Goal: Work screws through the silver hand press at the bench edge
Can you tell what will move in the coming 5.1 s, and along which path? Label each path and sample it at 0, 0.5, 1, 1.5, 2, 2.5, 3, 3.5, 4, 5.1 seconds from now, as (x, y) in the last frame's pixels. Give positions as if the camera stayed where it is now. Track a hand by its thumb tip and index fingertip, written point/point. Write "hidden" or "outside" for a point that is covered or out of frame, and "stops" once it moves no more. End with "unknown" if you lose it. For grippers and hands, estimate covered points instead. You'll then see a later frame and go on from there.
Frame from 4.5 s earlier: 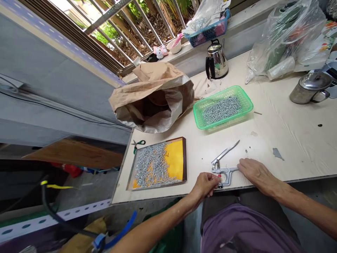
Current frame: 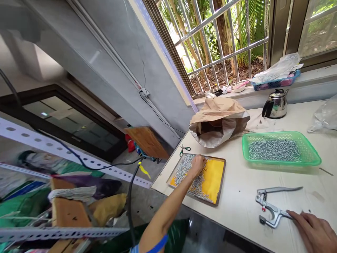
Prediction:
silver hand press: (275, 209) (273, 208) (273, 208) (274, 210) (275, 213) (275, 217) (279, 227) (283, 229) (285, 231) (278, 215)
small silver screw: hidden hidden (248, 203) (263, 214) (264, 218) (265, 223) (271, 234) (272, 237) (272, 238) hidden
left hand: (204, 160)/(205, 163) (204, 162)/(205, 164) (247, 200)/(244, 197) (267, 213)/(260, 216) (270, 219)/(260, 223) (271, 230)/(260, 230) (274, 240)/(266, 241) (274, 241)/(269, 246) (273, 239)/(272, 245) (281, 216)/(280, 219)
right hand: (300, 221)/(286, 211) (291, 216)/(281, 207) (294, 216)/(285, 214) (293, 215)/(287, 217) (291, 216)/(288, 221) (288, 218)/(284, 217) (295, 193)/(292, 199) (294, 229)/(289, 200) (309, 244)/(298, 206) (284, 213)/(283, 219)

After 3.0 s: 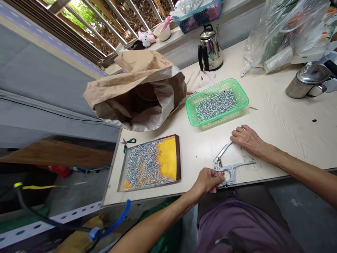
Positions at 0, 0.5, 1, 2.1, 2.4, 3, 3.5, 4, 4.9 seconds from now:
silver hand press: (229, 166) (230, 167) (231, 168) (226, 159) (225, 152) (214, 167) stops
left hand: (225, 178)/(219, 183) (226, 178)/(222, 183) (225, 177)/(225, 181) (228, 159)/(228, 160) (226, 160)/(228, 151) (239, 173)/(239, 163) (211, 167)/(214, 164) (156, 152)/(160, 154) (207, 167)/(204, 170)
right hand: (236, 136)/(235, 141) (236, 163)/(232, 144) (246, 166)/(238, 145) (230, 155)/(231, 159) (231, 159)/(227, 146) (210, 156)/(209, 160) (184, 135)/(183, 138) (220, 164)/(219, 163) (234, 164)/(231, 170)

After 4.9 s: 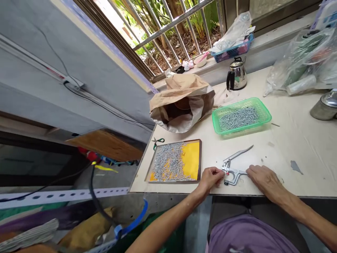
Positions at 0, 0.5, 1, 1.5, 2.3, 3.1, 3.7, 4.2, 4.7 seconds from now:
silver hand press: (234, 171) (235, 171) (236, 176) (236, 175) (237, 178) (245, 169) (243, 157) (235, 166) (235, 166)
small silver screw: (225, 173) (227, 177) (229, 183) (228, 183) (229, 185) hidden hidden hidden hidden
left hand: (228, 172)/(224, 175) (230, 177)/(227, 182) (233, 183)/(228, 187) (234, 182)/(228, 189) (234, 183)/(228, 189) (246, 178)/(246, 164) (246, 166)/(245, 157) (260, 184)/(257, 171) unknown
right hand: (254, 173)/(251, 179) (254, 174)/(248, 177) (249, 180)/(238, 155) (247, 178)/(237, 158) (249, 180)/(238, 161) (252, 177)/(247, 165) (249, 164)/(245, 151) (237, 155)/(237, 158) (213, 148)/(209, 148)

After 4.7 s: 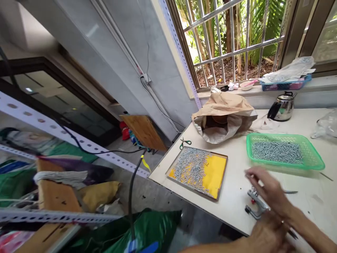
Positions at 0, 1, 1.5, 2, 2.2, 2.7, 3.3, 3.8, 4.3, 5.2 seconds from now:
silver hand press: (265, 205) (265, 205) (265, 205) (265, 205) (265, 205) (266, 207) (268, 210) (270, 211) (270, 211) (269, 217)
small silver screw: hidden hidden hidden hidden hidden hidden (262, 215) (261, 216) (261, 218) (261, 227)
right hand: (253, 175)/(247, 173) (281, 199)/(275, 187) unknown

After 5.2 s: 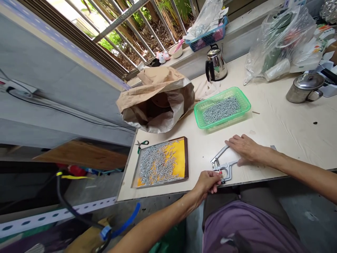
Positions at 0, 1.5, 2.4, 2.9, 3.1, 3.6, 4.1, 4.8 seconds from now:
silver hand press: (225, 164) (225, 155) (218, 159) (214, 161) (214, 161) (214, 161) (214, 161) (223, 160)
small silver screw: hidden hidden hidden hidden hidden (170, 162) (173, 168) (215, 165)
left hand: (226, 172)/(220, 180) (240, 163)/(240, 153) (200, 170)/(204, 168) (178, 140)/(177, 142) (175, 144)/(176, 146) (171, 162)/(173, 164) (172, 170)/(176, 165) (215, 163)/(214, 167)
right hand: (237, 164)/(227, 146) (242, 155)/(238, 142) (202, 154)/(204, 159) (216, 128)/(213, 123) (213, 142)/(211, 140) (167, 159)/(167, 152) (188, 160)/(183, 160) (238, 160)/(235, 162)

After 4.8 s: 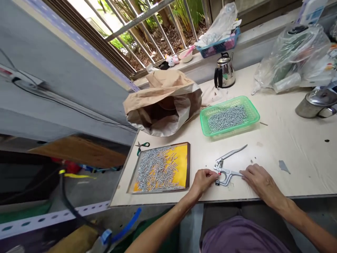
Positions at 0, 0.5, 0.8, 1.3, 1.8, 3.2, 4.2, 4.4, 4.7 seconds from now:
silver hand press: (229, 171) (228, 174) (228, 177) (229, 181) (229, 181) (229, 176) (222, 179) (221, 179) (232, 170)
small silver screw: (219, 176) (221, 181) (221, 186) (222, 190) (222, 190) hidden hidden hidden hidden
left hand: (220, 174)/(218, 178) (225, 182)/(218, 186) (226, 187)/(219, 191) (227, 191)/(219, 196) (226, 189)/(219, 199) (252, 197)/(249, 178) (185, 155)/(188, 159) (183, 154)/(187, 156) (204, 184)/(209, 183)
right hand: (245, 174)/(241, 175) (248, 175)/(244, 180) (248, 176)/(245, 182) (244, 185)/(232, 158) (244, 182)/(237, 163) (243, 159)/(242, 158) (209, 184)/(214, 186) (208, 183)/(212, 185) (219, 174)/(221, 178)

